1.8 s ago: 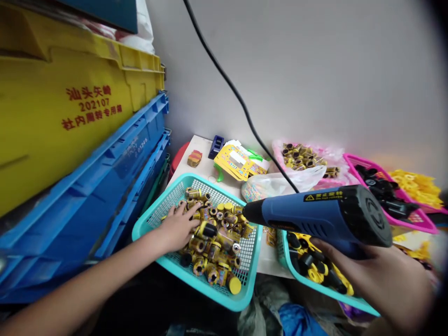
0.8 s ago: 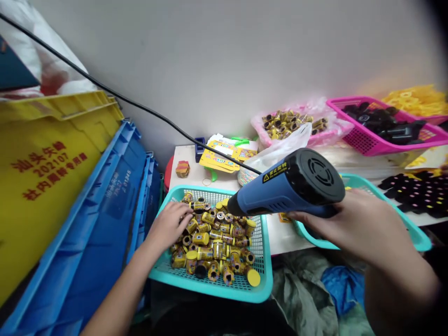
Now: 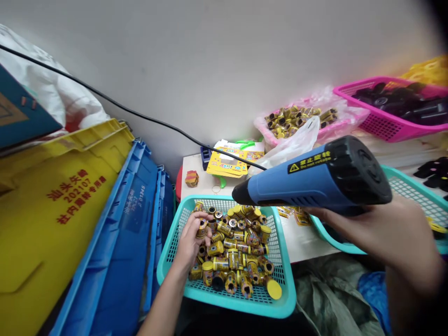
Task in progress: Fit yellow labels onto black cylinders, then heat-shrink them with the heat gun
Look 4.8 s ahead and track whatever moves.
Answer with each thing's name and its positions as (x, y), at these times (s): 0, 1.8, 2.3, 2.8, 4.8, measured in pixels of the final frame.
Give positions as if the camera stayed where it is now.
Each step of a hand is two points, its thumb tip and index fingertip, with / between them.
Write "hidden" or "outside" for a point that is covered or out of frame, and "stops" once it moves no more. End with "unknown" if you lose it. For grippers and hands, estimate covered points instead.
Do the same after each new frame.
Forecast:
blue and black heat gun: (318, 181) (302, 178) (306, 180) (308, 178) (302, 173)
pile of yellow-labelled cylinders: (231, 248) (221, 253) (221, 253) (221, 253) (218, 241)
yellow-capped labelled cylinder: (203, 225) (172, 230) (181, 233) (171, 235) hidden
left hand: (203, 218)/(206, 217) (181, 228)/(175, 222) (182, 226)/(180, 223) (173, 234)/(175, 228) (255, 233)/(254, 219)
right hand: (313, 208)/(335, 212) (299, 205)/(321, 203) (304, 209)/(322, 199) (303, 210)/(325, 200) (301, 204)/(334, 201)

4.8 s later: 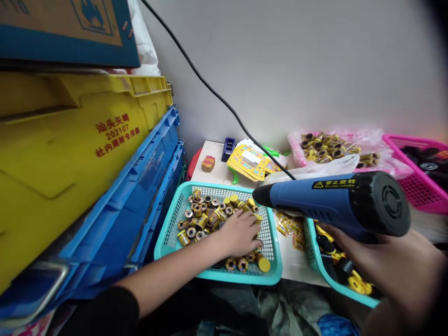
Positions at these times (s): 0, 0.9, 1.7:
blue and black heat gun: (336, 203) (342, 214) (266, 189)
left hand: (258, 236)/(259, 224) (220, 246)/(228, 245) (167, 222)/(167, 214)
right hand: (326, 230)/(356, 240) (329, 241)/(354, 244) (261, 210)/(280, 218)

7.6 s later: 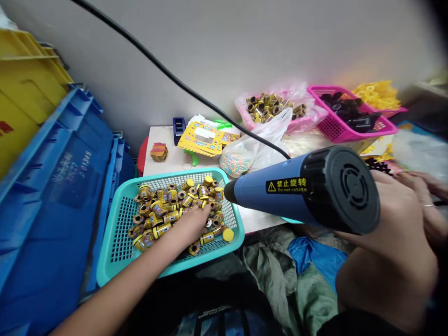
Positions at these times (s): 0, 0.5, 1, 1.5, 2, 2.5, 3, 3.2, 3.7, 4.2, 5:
blue and black heat gun: (308, 189) (259, 192) (260, 182) (285, 176) (293, 176) (289, 188) (271, 183) (276, 177) (258, 172) (279, 178) (236, 174)
pile of yellow-labelled cylinders: (178, 216) (175, 220) (178, 215) (180, 215) (184, 208) (185, 209) (182, 213) (179, 213) (179, 214) (182, 216) (178, 220)
left hand: (202, 229)/(209, 217) (126, 238)/(124, 233) (122, 243)/(94, 228) (202, 204)/(205, 199) (209, 225)/(213, 225) (197, 223)/(202, 206) (176, 240)/(180, 230) (210, 247)/(219, 238) (192, 226)/(207, 218) (137, 213)/(137, 207) (130, 216)/(131, 207)
right hand: (324, 196)/(349, 215) (275, 209)/(289, 210) (274, 196)/(289, 204) (301, 189)/(317, 198) (310, 186)/(317, 192) (303, 199)/(312, 202) (287, 200)/(301, 201) (290, 194)/(304, 198) (270, 188)/(285, 192) (282, 193)/(300, 199) (241, 192)/(261, 197)

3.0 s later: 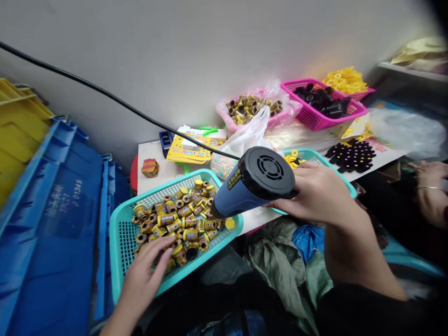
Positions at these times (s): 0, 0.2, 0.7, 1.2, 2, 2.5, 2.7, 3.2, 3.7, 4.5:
blue and black heat gun: (252, 183) (255, 177) (239, 175) (261, 176) (219, 180) (253, 163) (255, 166) (253, 172) (263, 169) (244, 177)
left hand: (174, 252)/(178, 242) (210, 253)/(217, 243) (191, 236)/(204, 225) (134, 233)/(134, 227) (128, 237)/(128, 228) (219, 234)/(222, 224) (193, 230)/(195, 231) (190, 223)/(187, 229) (192, 220)/(195, 218) (165, 227)/(164, 220)
right hand: (267, 196)/(280, 195) (268, 190)/(282, 191) (251, 188)/(265, 189) (265, 190)/(283, 192) (226, 196)/(244, 197) (257, 180)/(276, 180) (262, 182)/(278, 183) (261, 183)/(273, 185) (264, 186)/(284, 185) (253, 189)/(263, 187)

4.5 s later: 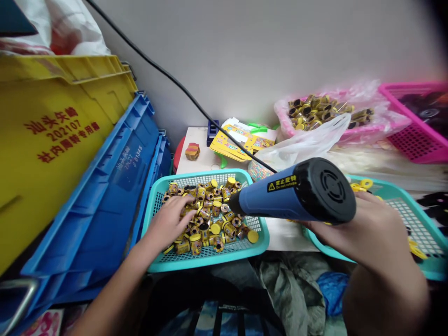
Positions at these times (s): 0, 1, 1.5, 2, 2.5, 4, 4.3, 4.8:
blue and black heat gun: (295, 193) (291, 175) (299, 161) (288, 166) (280, 173) (265, 181) (260, 180) (274, 176)
teal plastic basket: (205, 219) (207, 223) (207, 240) stops
pile of yellow-labelled cylinders: (206, 217) (205, 218) (209, 222) (212, 239) (209, 239) (206, 242) stops
left hand: (194, 211)/(194, 203) (157, 228)/(162, 225) (200, 219)/(204, 225) (217, 206)/(217, 206) (191, 215)/(197, 209) (177, 220)/(179, 203) stops
right hand: (305, 212)/(319, 215) (284, 202)/(322, 209) (291, 192)/(324, 190) (287, 192)/(312, 193) (281, 196)/(306, 204) (265, 203)/(293, 209) (263, 199)/(289, 206) (275, 197)/(302, 205)

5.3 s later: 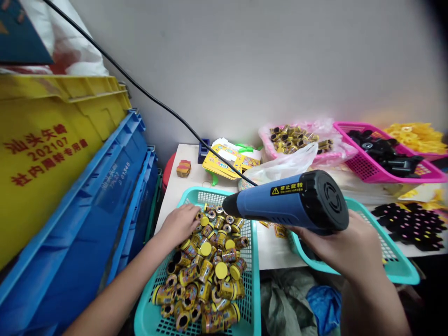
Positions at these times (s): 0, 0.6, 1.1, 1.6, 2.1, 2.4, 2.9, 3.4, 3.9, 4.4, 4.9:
blue and black heat gun: (290, 203) (260, 199) (249, 193) (309, 196) (305, 203) (310, 206) (292, 206) (257, 195) (285, 194) (280, 180) (268, 192)
teal plastic basket: (203, 266) (203, 266) (210, 272) (207, 270) (207, 270) (207, 270) (207, 270) (208, 273) (203, 247) stops
pile of yellow-labelled cylinders: (205, 266) (212, 266) (207, 272) (209, 271) (212, 270) (209, 271) (209, 273) (203, 274) (193, 246) (201, 251) (200, 248)
left hand: (197, 218)/(200, 215) (176, 225)/(175, 214) (164, 250)/(162, 232) (232, 243)/(237, 233) (201, 213)/(208, 213) (200, 213)/(205, 213) (195, 217)/(201, 212) (176, 236)/(172, 225) (164, 244)/(160, 232) (193, 197)/(202, 194) (173, 221)/(179, 214)
right hand: (291, 223)/(314, 231) (268, 216)/(281, 220) (255, 212)/(270, 211) (314, 217)/(337, 228) (313, 223)/(332, 233) (317, 227)/(333, 237) (299, 224)/(314, 234) (264, 212)/(279, 217) (288, 218)/(311, 225) (279, 205)/(300, 207) (270, 210)/(289, 217)

